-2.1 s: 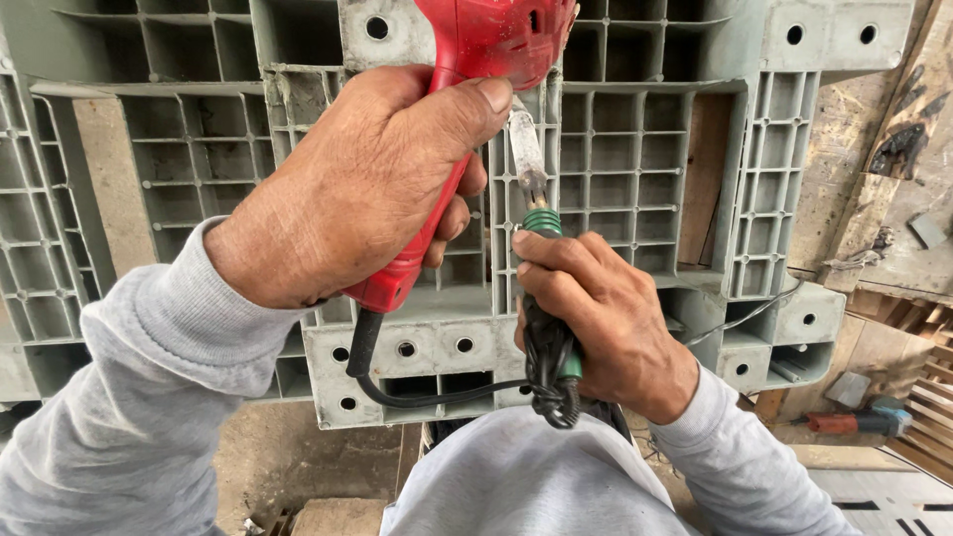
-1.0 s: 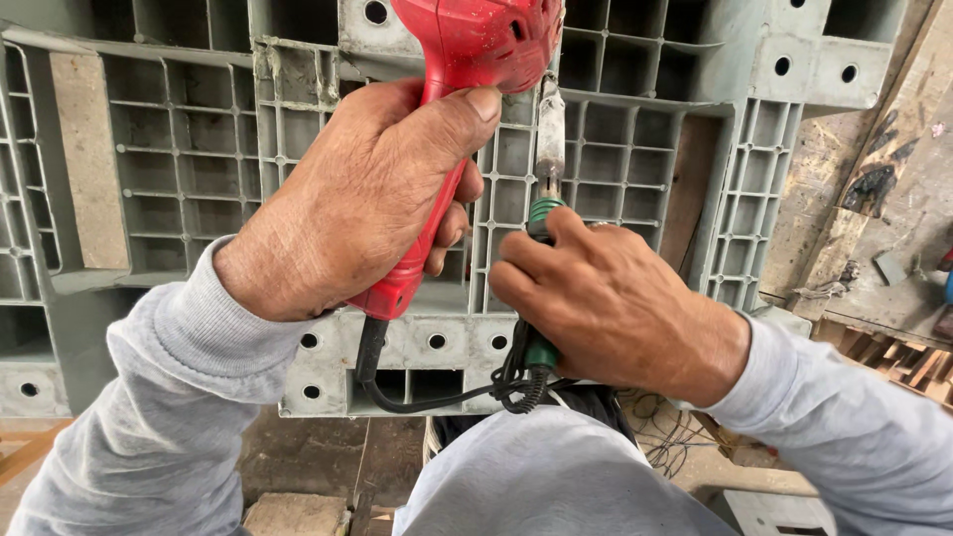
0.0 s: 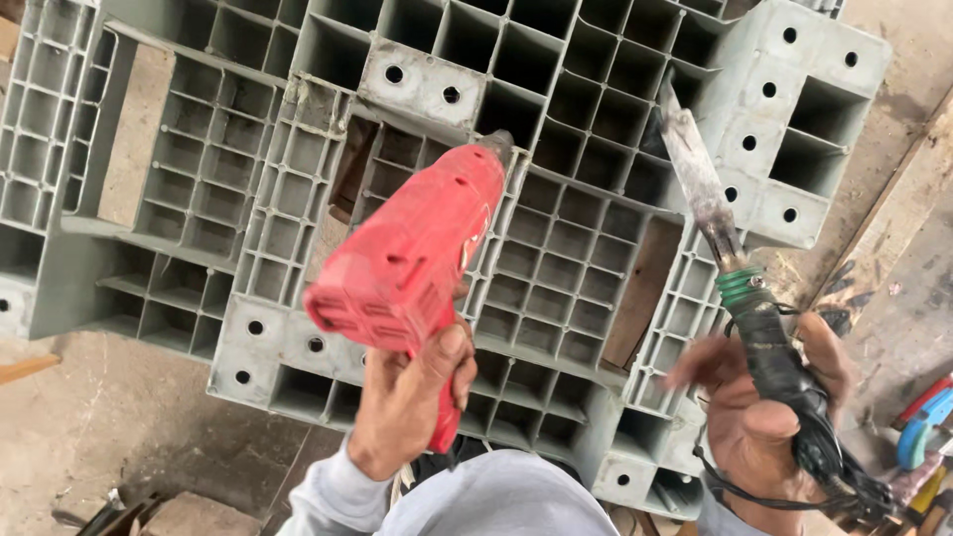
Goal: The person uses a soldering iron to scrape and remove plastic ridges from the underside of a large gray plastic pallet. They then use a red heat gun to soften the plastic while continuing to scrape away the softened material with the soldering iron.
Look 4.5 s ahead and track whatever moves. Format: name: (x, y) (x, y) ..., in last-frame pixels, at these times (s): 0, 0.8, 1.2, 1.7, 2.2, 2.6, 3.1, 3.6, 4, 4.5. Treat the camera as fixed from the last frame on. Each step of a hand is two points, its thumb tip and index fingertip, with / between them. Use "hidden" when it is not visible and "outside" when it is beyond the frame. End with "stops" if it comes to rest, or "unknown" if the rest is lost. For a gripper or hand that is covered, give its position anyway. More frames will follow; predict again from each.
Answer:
red heat gun: (414, 253) (495, 313) (508, 325) (794, 462) outside outside outside (933, 369) stops
green-handled soldering iron: (742, 286) (717, 346) outside outside outside outside outside (778, 444) (750, 427) (728, 439)
large gray plastic pallet: (462, 127) (462, 127) (462, 127) (462, 127) (462, 127) (462, 127) (462, 127) (462, 127) (462, 353) (495, 318)
left hand: (457, 333)/(462, 317) (526, 406)/(540, 385) (528, 412)/(521, 366) outside/(744, 473) outside outside (947, 433)/(948, 382) (647, 510)/(598, 477) (460, 457)/(482, 422) (425, 443)/(448, 416)
right hand: (767, 405)/(795, 332) (699, 444)/(743, 375) (742, 500)/(786, 487) (745, 527)/(745, 499) outside outside outside (733, 484)/(735, 465) (694, 466)/(701, 457) (674, 476)/(679, 465)

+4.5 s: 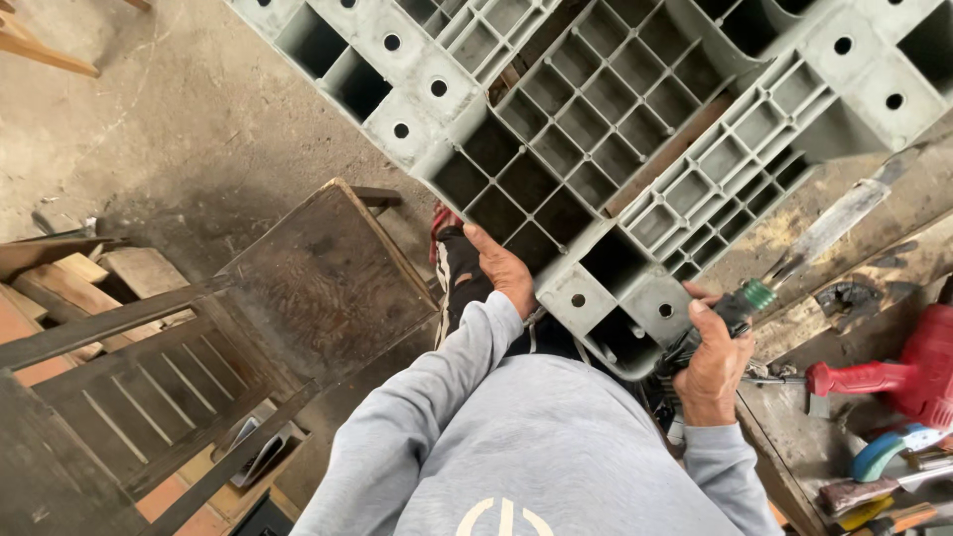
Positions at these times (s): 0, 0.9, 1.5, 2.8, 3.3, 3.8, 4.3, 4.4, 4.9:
green-handled soldering iron: (767, 286) (707, 281) (783, 65) (592, 105) (606, 111) (809, 143) (810, 124) (809, 122) (746, 172)
large gray plastic pallet: (596, 127) (568, 89) (506, 96) (537, 35) (506, 25) (536, 28) (553, 28) (559, 31) outside
left hand: (469, 228)/(486, 237) (427, 211)/(414, 206) (367, 226)/(407, 216) (250, 177)/(274, 187) (294, 114)/(266, 97) (683, 81)/(678, 40) (743, 48)/(712, 61) (744, 47)/(712, 60) (736, 80)/(719, 75)
right hand: (695, 309)/(703, 305) (651, 306)/(660, 298) (738, 106)/(772, 93) (576, 144)/(606, 143) (584, 150)/(610, 154) (740, 174)/(769, 171) (738, 157)/(758, 144) (737, 155)/(759, 142) (698, 185)/(718, 179)

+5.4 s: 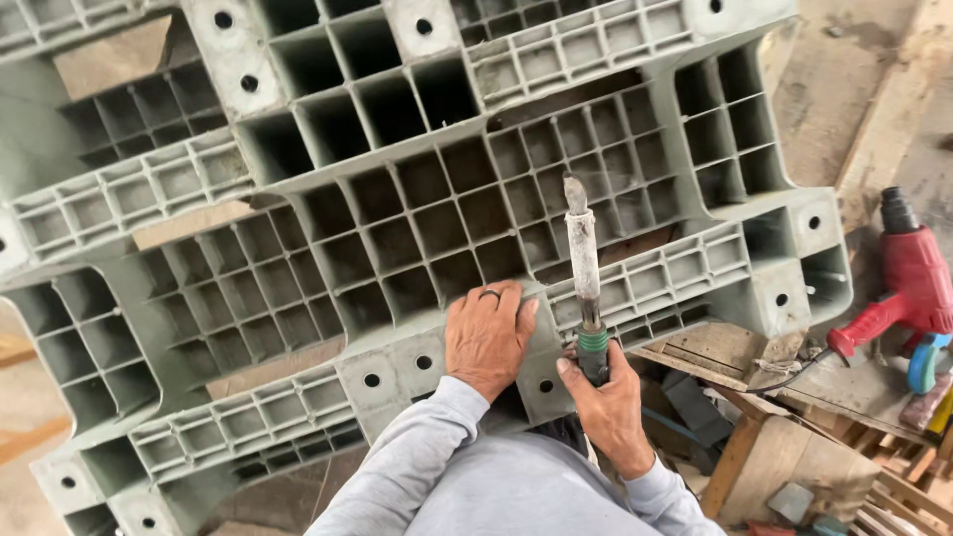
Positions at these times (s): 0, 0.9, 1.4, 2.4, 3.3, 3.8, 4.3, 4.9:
green-handled soldering iron: (590, 313) (526, 302) (565, 296) (597, 327) (521, 403) (525, 403) (523, 400) (535, 406)
large gray plastic pallet: (402, 201) (354, 186) (348, 217) (393, 258) (375, 253) (375, 251) (373, 249) (380, 254)
left hand: (532, 304)/(516, 288) (470, 292)/(457, 275) (485, 309)/(469, 289) (471, 272)/(454, 281) (472, 283)/(465, 273) stops
right hand: (564, 363)/(572, 349) (487, 350)/(498, 340) (536, 342)/(555, 328) (566, 373)/(590, 348) (522, 452)/(545, 425) (527, 448)/(548, 422) (524, 443)/(544, 415) (536, 452)/(553, 422)

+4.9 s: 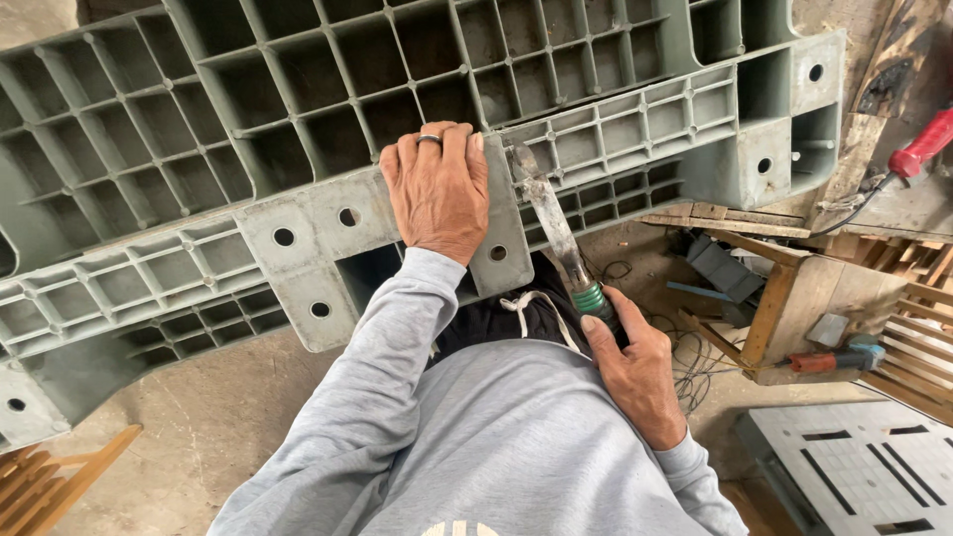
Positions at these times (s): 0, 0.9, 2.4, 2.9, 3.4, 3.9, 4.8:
green-handled soldering iron: (576, 272) (573, 262) (582, 266) (587, 255) (579, 254) (577, 269) (582, 282)
large gray plastic pallet: (357, 127) (343, 112) (347, 137) (354, 101) (342, 82) (360, 128) (356, 153)
left hand: (479, 138)/(468, 134) (477, 138)/(464, 131) (477, 125)/(463, 139) (493, 121)/(480, 131) (503, 127)/(486, 136) (509, 140)/(490, 134) (500, 137)/(483, 148)
right hand: (587, 319)/(599, 287) (587, 308)/(601, 271) (599, 313)/(609, 278) (599, 306)/(615, 271) (586, 305)/(605, 277) (585, 315)/(601, 284) (594, 323)/(604, 290)

